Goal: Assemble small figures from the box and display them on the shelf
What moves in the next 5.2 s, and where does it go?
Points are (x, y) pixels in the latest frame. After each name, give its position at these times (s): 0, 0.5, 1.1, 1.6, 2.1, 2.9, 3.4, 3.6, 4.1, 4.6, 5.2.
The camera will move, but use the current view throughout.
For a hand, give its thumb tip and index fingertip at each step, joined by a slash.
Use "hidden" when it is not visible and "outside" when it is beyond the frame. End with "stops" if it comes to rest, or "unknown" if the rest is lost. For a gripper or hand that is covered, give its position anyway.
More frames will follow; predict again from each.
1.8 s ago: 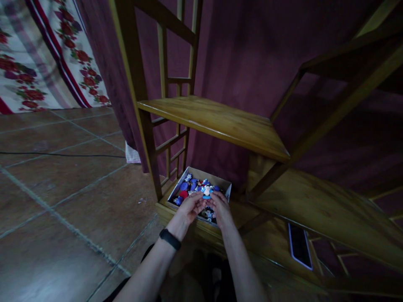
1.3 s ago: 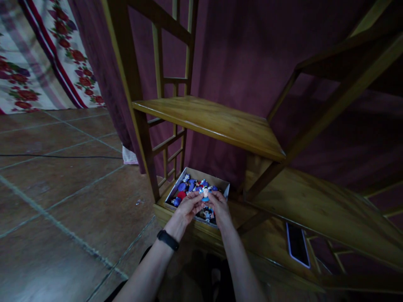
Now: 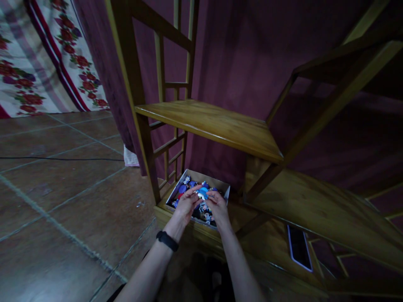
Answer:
right hand: (205, 200)/(207, 195) (209, 196)/(209, 194) (211, 195)/(211, 194) (211, 196)/(210, 194) (211, 195)/(211, 194) (209, 195)/(208, 194) (209, 196)/(208, 193) (209, 196)/(207, 193) (208, 196)/(207, 192) (211, 194)/(209, 192) (211, 193)/(209, 192)

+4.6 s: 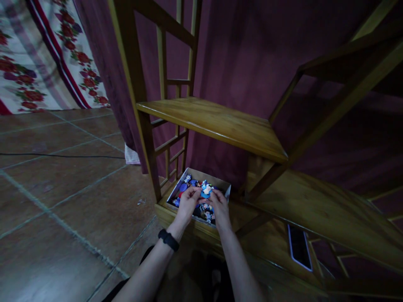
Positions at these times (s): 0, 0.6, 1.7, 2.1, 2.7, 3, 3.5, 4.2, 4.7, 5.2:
left hand: (204, 191)/(202, 190) (204, 195)/(204, 192) (205, 197)/(204, 194) (205, 195)/(205, 194) (203, 194)/(202, 191) (201, 193)/(199, 190) (198, 193)/(198, 189) (195, 191)/(195, 188) (198, 192)/(197, 187) (205, 196)/(201, 187)

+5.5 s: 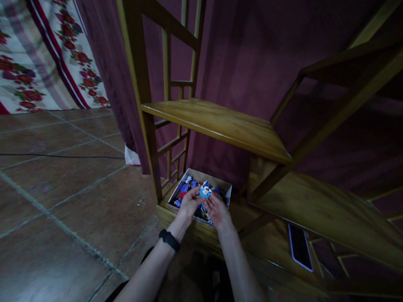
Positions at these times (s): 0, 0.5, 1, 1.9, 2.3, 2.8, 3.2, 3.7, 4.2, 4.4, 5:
left hand: (208, 197)/(204, 186) (204, 195)/(203, 185) (203, 194)/(202, 186) (207, 196)/(201, 189) (207, 196)/(202, 189) (207, 196)/(203, 189) (208, 196)/(205, 189) (210, 197)/(205, 187) (208, 196)/(204, 185) (205, 194)/(203, 187) (199, 190)/(202, 189)

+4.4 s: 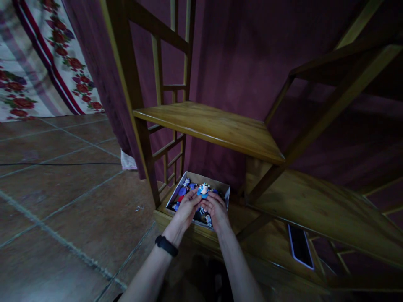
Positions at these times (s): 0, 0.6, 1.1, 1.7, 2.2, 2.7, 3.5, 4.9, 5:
left hand: (203, 197)/(200, 190) (197, 193)/(199, 192) (197, 194)/(198, 192) (201, 198)/(200, 190) (199, 195)/(199, 192) (197, 193)/(199, 193) (195, 192)/(198, 195) (199, 194)/(200, 195) (200, 195)/(201, 194)

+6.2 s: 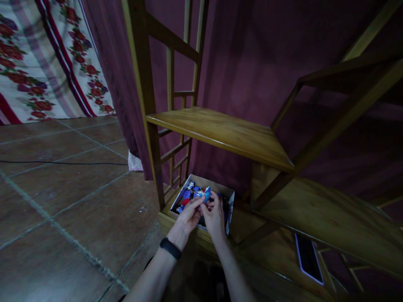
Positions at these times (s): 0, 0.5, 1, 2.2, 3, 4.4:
right hand: (204, 204)/(211, 191) (206, 203)/(211, 192) (206, 205)/(210, 193) (210, 200)/(213, 197) stops

